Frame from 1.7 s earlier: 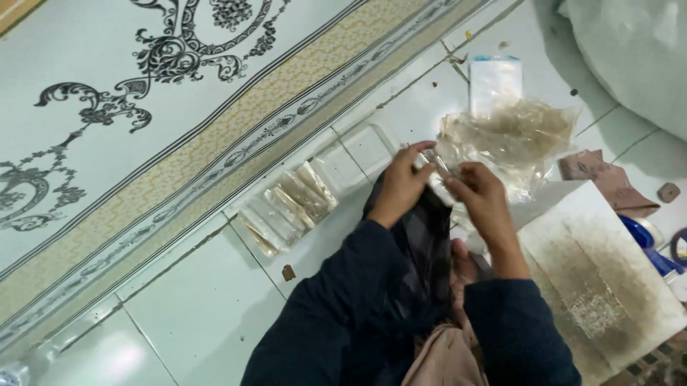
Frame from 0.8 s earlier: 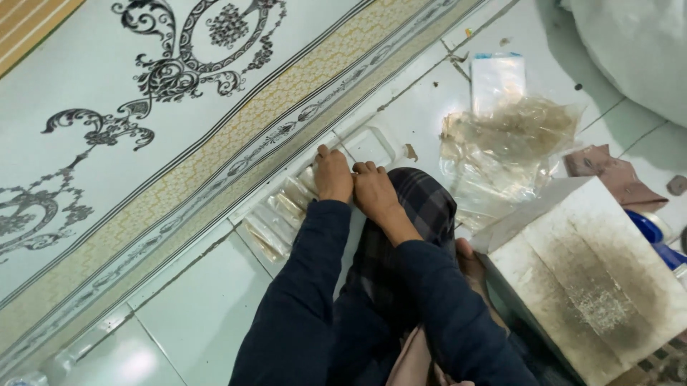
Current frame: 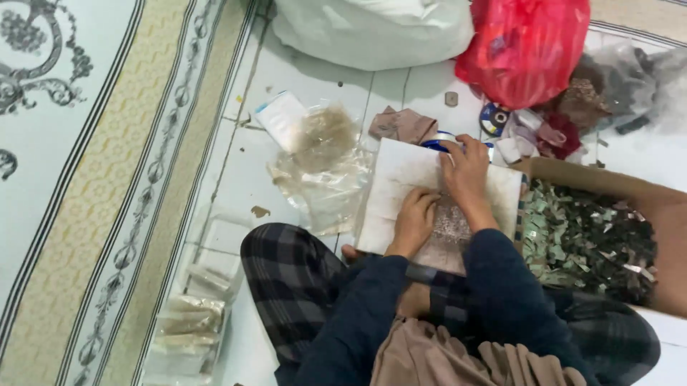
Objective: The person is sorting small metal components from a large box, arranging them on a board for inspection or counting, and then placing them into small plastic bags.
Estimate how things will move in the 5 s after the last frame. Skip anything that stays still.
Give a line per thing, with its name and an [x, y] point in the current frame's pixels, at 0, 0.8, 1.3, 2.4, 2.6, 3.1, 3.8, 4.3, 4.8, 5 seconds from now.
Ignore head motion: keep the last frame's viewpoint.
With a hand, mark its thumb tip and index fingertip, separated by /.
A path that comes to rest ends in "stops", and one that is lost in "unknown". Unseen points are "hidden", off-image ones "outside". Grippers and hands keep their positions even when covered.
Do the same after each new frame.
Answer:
pinkish-brown cloth rag: [403, 125] [423, 199] [455, 198] [402, 83] [409, 80] [393, 126] stops
curved flat metal plate: hidden hidden hidden hidden hidden hidden hidden hidden [547, 212] [540, 194]
left hand: [434, 202]/[441, 197] [389, 184]/[407, 173] [482, 189]/[483, 189] [454, 80]/[447, 70] [454, 104]/[441, 68] [568, 181]/[589, 166] [512, 237]/[516, 232] [541, 221]/[547, 214] [568, 215]/[558, 214] [565, 192]/[559, 193]
right hand: [441, 151]/[442, 142] [479, 231]/[467, 228] [492, 193]/[485, 169] [502, 247]/[488, 227] [535, 264]/[518, 243] [651, 230]/[648, 218] [536, 246]/[542, 240] [554, 234]/[551, 231] [567, 220]/[565, 216] [575, 225]/[567, 212]

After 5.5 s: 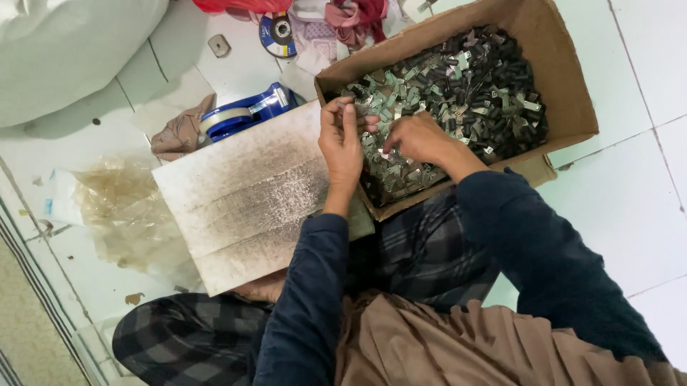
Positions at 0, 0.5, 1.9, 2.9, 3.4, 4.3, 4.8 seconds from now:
curved flat metal plate: [354, 110] [350, 112] [331, 122] [278, 164] stops
curved flat metal plate: hidden hidden [367, 112] [266, 176] stops
left hand: [346, 109]/[349, 101] [336, 111]/[344, 100] [337, 134]/[334, 121] [391, 140]/[400, 125] [365, 124]/[367, 101] [350, 115]/[352, 121] [351, 119]/[352, 124]
right hand: [400, 142]/[385, 153] [391, 117]/[389, 110] [374, 125]/[376, 114] [416, 116]/[414, 109] [405, 141]/[404, 138] [394, 146]/[393, 144] [378, 156]/[382, 145]

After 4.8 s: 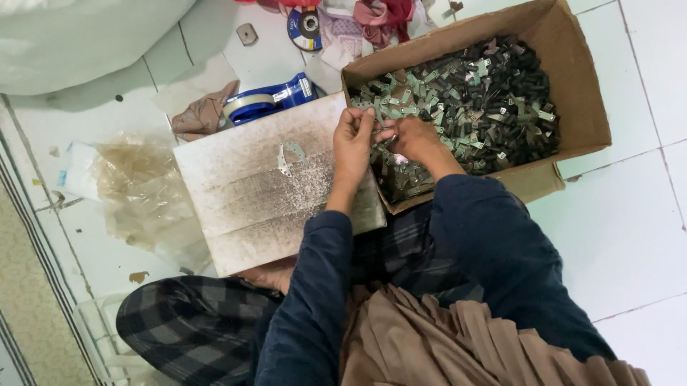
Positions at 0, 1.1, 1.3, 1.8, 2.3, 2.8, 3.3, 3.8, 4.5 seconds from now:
curved flat metal plate: hidden [359, 111] [360, 112] [327, 142] [294, 170] stops
curved flat metal plate: hidden hidden hidden [368, 111] [316, 166] [308, 168] stops
left hand: [371, 110]/[372, 116] [360, 114]/[361, 119] [361, 116]/[362, 120] [339, 148]/[341, 157] [289, 175]/[282, 172] [381, 141]/[392, 129] [389, 131]/[398, 124] [383, 125]/[390, 116] [371, 124]/[379, 113]
right hand: [391, 152]/[395, 141] [377, 135]/[376, 124] [370, 147]/[367, 142] [379, 126]/[371, 98] [319, 182]/[308, 155] [415, 127]/[407, 120] [404, 160]/[406, 158] [418, 132]/[415, 127] [406, 124]/[392, 102]

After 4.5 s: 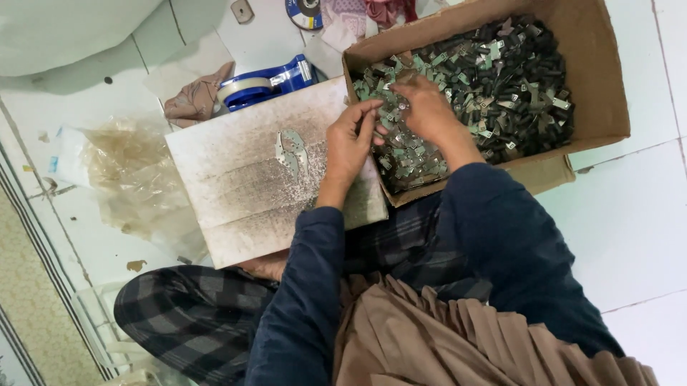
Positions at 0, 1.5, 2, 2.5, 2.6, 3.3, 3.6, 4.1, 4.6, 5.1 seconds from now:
curved flat metal plate: hidden hidden hidden [395, 113] [394, 115] hidden hidden hidden hidden [302, 177]
left hand: [369, 114]/[377, 103] [365, 112]/[375, 101] [370, 112]/[378, 97] [394, 111]/[386, 97] [395, 116]/[391, 111] [374, 102]/[378, 101] [373, 107]/[375, 88] [371, 104]/[377, 92] [371, 107]/[371, 104] [305, 190]/[298, 180]
right hand: [406, 114]/[392, 90] [400, 132]/[394, 125] [398, 136]/[393, 131] [395, 126]/[402, 117] [398, 127]/[402, 118] [423, 149]/[414, 145] [434, 137]/[426, 142] [407, 146]/[410, 146] [411, 120]/[413, 114] [341, 171]/[344, 166]

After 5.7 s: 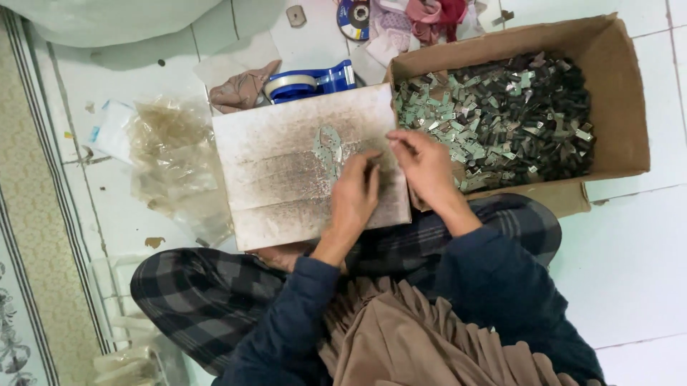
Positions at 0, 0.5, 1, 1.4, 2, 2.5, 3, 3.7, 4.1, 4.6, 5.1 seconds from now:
left hand: [378, 167]/[380, 153] [418, 156]/[423, 156] [413, 159]/[412, 167] [416, 164]/[413, 172] [410, 157]/[413, 167] [406, 146]/[414, 157] [399, 141]/[410, 154] [401, 143]/[412, 154] [411, 131]/[414, 120] [415, 114]/[415, 116] [415, 133]/[412, 129]
right hand: [394, 143]/[388, 134] [413, 132]/[408, 111] [435, 131]/[428, 128] [411, 134]/[402, 122] [432, 120]/[420, 117] [420, 159]/[416, 152] [424, 151]/[412, 148] [419, 132]/[414, 130] [429, 123]/[427, 118] [505, 91]/[493, 83] [429, 145]/[416, 129]

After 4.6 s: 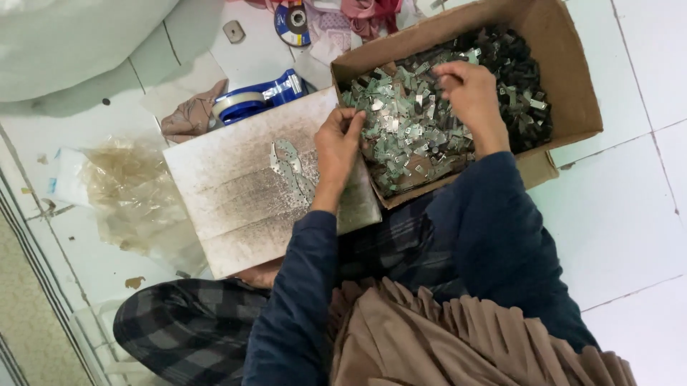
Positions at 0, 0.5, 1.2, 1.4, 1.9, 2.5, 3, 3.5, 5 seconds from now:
left hand: [362, 116]/[363, 118] [367, 134]/[363, 131] [363, 135]/[361, 135] [361, 135]/[359, 134] [361, 134]/[359, 133] [362, 133]/[360, 131] stops
right hand: [445, 79]/[434, 73] [387, 142]/[373, 128] [404, 86]/[408, 68] [418, 89]/[422, 73] [429, 67]/[435, 67] [437, 79]/[437, 70] [443, 124]/[443, 104] [462, 112]/[463, 103] [423, 150]/[426, 137]

